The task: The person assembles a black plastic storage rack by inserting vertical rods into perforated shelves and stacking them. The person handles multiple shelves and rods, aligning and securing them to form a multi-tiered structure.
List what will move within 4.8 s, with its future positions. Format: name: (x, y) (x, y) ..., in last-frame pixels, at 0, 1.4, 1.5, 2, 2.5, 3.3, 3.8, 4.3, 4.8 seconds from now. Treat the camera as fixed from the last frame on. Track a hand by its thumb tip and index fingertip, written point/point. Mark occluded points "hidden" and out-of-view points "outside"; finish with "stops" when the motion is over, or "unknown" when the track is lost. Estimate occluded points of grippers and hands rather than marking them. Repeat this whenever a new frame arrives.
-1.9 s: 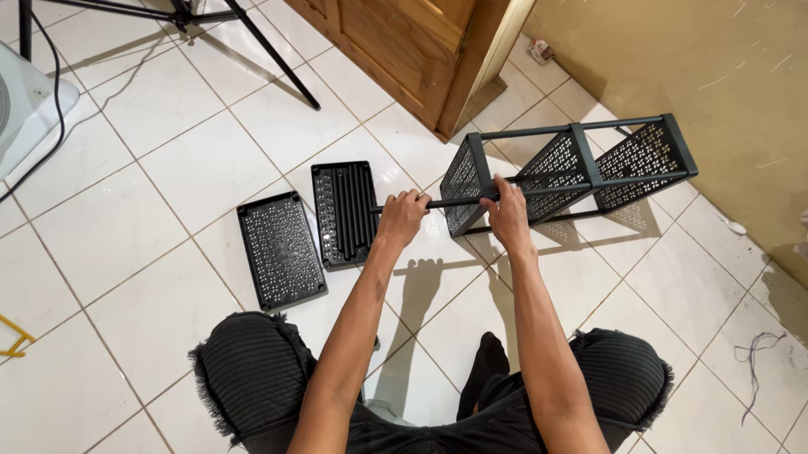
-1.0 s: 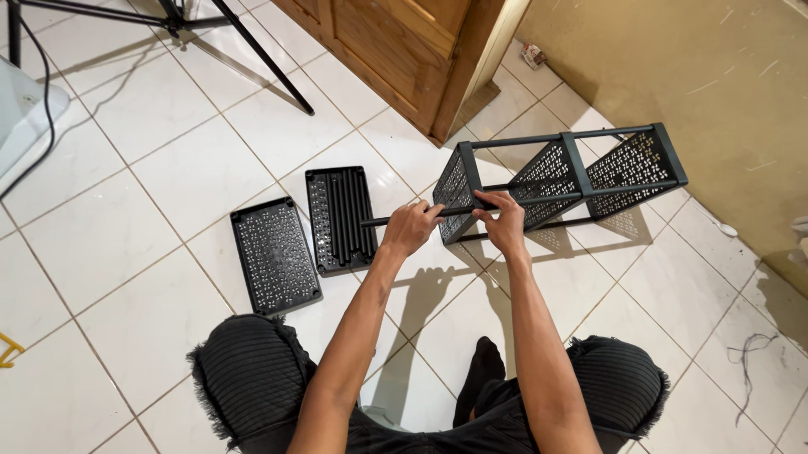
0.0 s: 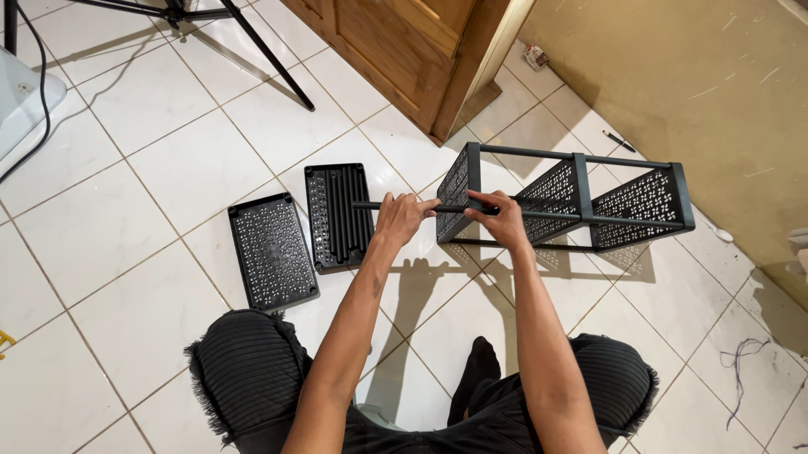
black plastic rod: (419, 207) (451, 193) (455, 198) (454, 175) (470, 179) (513, 185) (443, 144) (424, 207) (378, 206)
left hand: (432, 216)/(437, 205) (454, 203)/(450, 190) (462, 199)/(456, 185) (415, 157)/(419, 152) (414, 175)/(410, 170) (446, 203)/(449, 195) (434, 217)/(433, 209) (395, 259)/(390, 252) (366, 247)/(369, 236)
right hand: (465, 215)/(468, 191) (453, 214)/(458, 199) (451, 215)/(455, 200) (481, 199)/(478, 180) (509, 179)/(521, 164) (528, 169)/(593, 177) (429, 189)/(434, 176) (424, 195)/(439, 177) (377, 216)/(381, 196)

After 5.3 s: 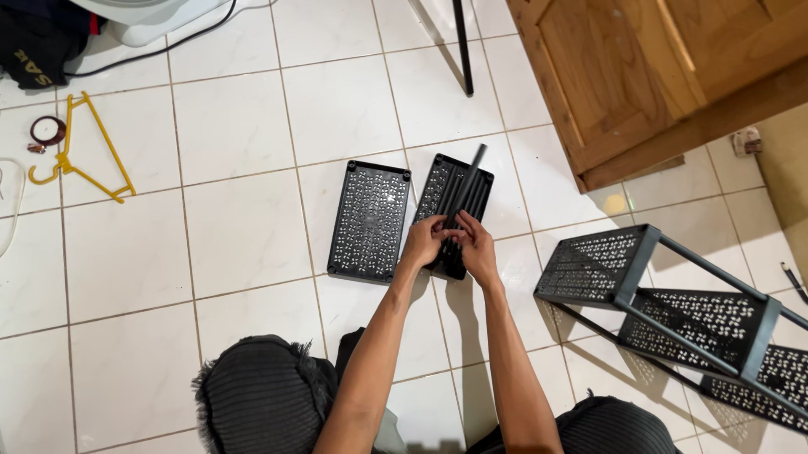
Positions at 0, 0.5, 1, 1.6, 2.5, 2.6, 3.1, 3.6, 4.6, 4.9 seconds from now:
black three-tier plastic rack: (704, 333) (704, 333) (704, 333) (704, 333) (704, 333) (704, 333) (740, 321) (746, 330) (693, 258) (684, 278)
black plastic rod: (465, 189) (450, 213) hidden hidden hidden hidden hidden hidden hidden hidden
left hand: (447, 232)/(442, 218) (435, 236)/(431, 222) (432, 233)/(437, 222) (489, 235)/(491, 220) (628, 301)/(635, 279) (634, 303)/(644, 280) (637, 281)/(639, 279) (642, 285)/(663, 270) outside outside
right hand: (464, 235)/(463, 214) (443, 238)/(444, 222) (444, 239)/(445, 220) (495, 241)/(498, 223) (631, 299)/(644, 280) (644, 306)/(663, 285) (646, 308)/(670, 288) (622, 293)/(643, 289) outside outside

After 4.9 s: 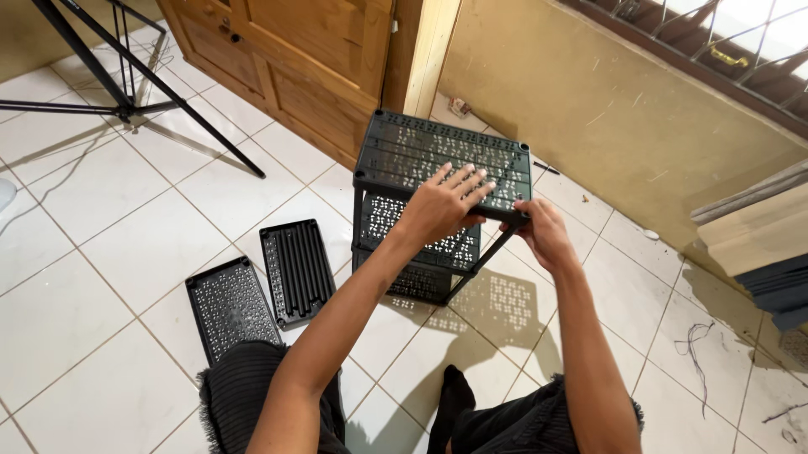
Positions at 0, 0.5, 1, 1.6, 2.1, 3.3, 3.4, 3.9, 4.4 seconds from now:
left hand: (485, 222)/(491, 182) (482, 224)/(484, 183) (419, 204)/(408, 157) (376, 166)/(364, 149) (387, 182)/(367, 152) (360, 180)/(382, 176) (361, 180)/(381, 178) (357, 183)/(377, 183) (365, 186)/(384, 184)
right hand: (522, 201)/(519, 197) (484, 188)/(487, 159) (484, 192)/(484, 166) (396, 216)/(404, 157) (385, 208)/(394, 147) (419, 203)/(391, 146) (420, 202)/(391, 145) (407, 203)/(386, 145) (397, 202)/(377, 141)

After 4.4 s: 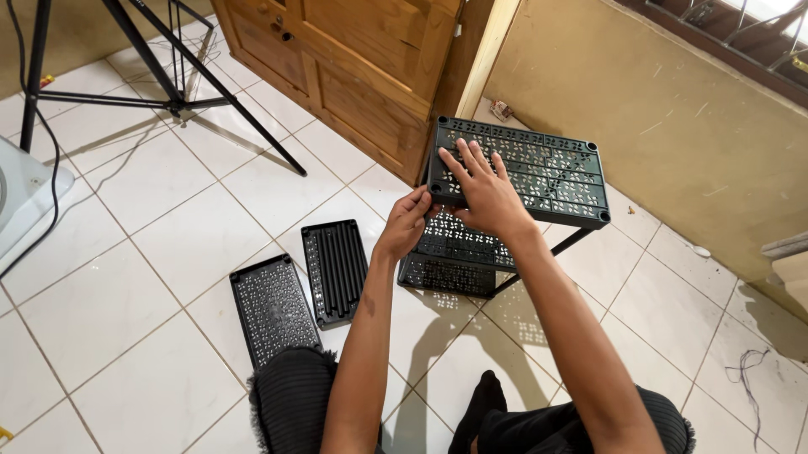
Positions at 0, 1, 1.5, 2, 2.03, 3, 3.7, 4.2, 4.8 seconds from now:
black three-tier plastic rack: (490, 214) (486, 224) (505, 230) (503, 221) (502, 220) (492, 219) stops
left hand: (425, 194)/(442, 192) (421, 183)/(435, 196) (492, 192)/(491, 167) (570, 234)/(557, 166) (568, 234)/(559, 166) (536, 237)/(545, 166) (531, 240)/(546, 169) (532, 235)/(542, 163) (531, 243)/(539, 169)
right hand: (456, 212)/(443, 149) (494, 222)/(492, 162) (555, 228)/(604, 174) (572, 225)/(590, 201) (574, 225)/(587, 203) (569, 228)/(554, 223) (571, 238)/(546, 235) (575, 234)/(555, 230) (563, 245)/(546, 241)

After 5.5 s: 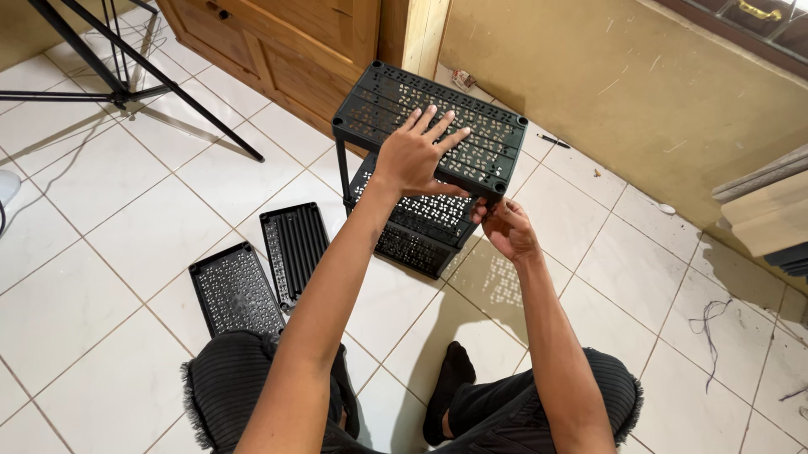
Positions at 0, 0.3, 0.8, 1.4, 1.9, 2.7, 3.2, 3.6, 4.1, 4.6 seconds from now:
black three-tier plastic rack: (422, 180) (419, 179) (421, 179) (423, 178) (423, 173) (421, 175) (429, 199) (433, 202) (446, 198) (465, 200)
left hand: (465, 203)/(464, 129) (462, 205)/(464, 144) (473, 201)/(466, 147) (475, 191)/(467, 142) (479, 185)/(479, 143) (483, 179)/(473, 139) (480, 178)/(486, 139) (480, 167)/(505, 144) (503, 174)/(520, 145) (431, 164)/(448, 135)
right hand: (503, 201)/(487, 200) (502, 200)/(485, 199) (500, 203)/(481, 199) (504, 192)/(484, 187) (499, 186)/(485, 185) (499, 182)/(491, 178) (497, 175)/(486, 176) (509, 173)/(501, 182) (541, 173)/(520, 181) (513, 173)/(550, 143)

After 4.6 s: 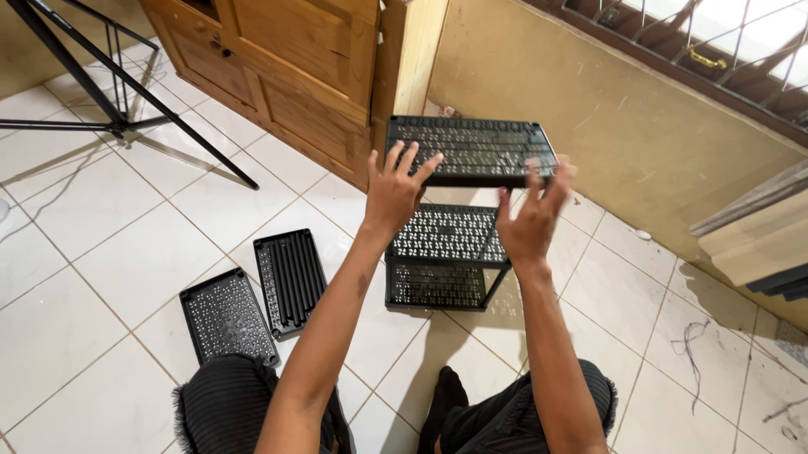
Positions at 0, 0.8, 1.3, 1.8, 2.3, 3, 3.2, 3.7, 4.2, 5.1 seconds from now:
black three-tier plastic rack: (454, 217) (455, 211) (426, 206) (416, 202) (404, 209) (418, 207) (420, 208) (424, 203) (425, 199) (421, 196)
left hand: (422, 183)/(438, 156) (396, 165)/(408, 185) (361, 189)/(375, 200) (367, 196)/(385, 193) (363, 207)/(382, 199) (381, 208)/(395, 202) (384, 208)/(398, 200) (387, 202)/(395, 198) (391, 204)/(407, 201) (389, 206)/(407, 206)
right hand: (499, 191)/(532, 163) (478, 190)/(475, 169) (453, 203)/(451, 187) (413, 214)/(413, 182) (385, 209)/(370, 183) (416, 205)/(387, 183) (419, 207)/(390, 185) (419, 205)/(391, 186) (423, 204)/(397, 182) (420, 203)/(396, 182)

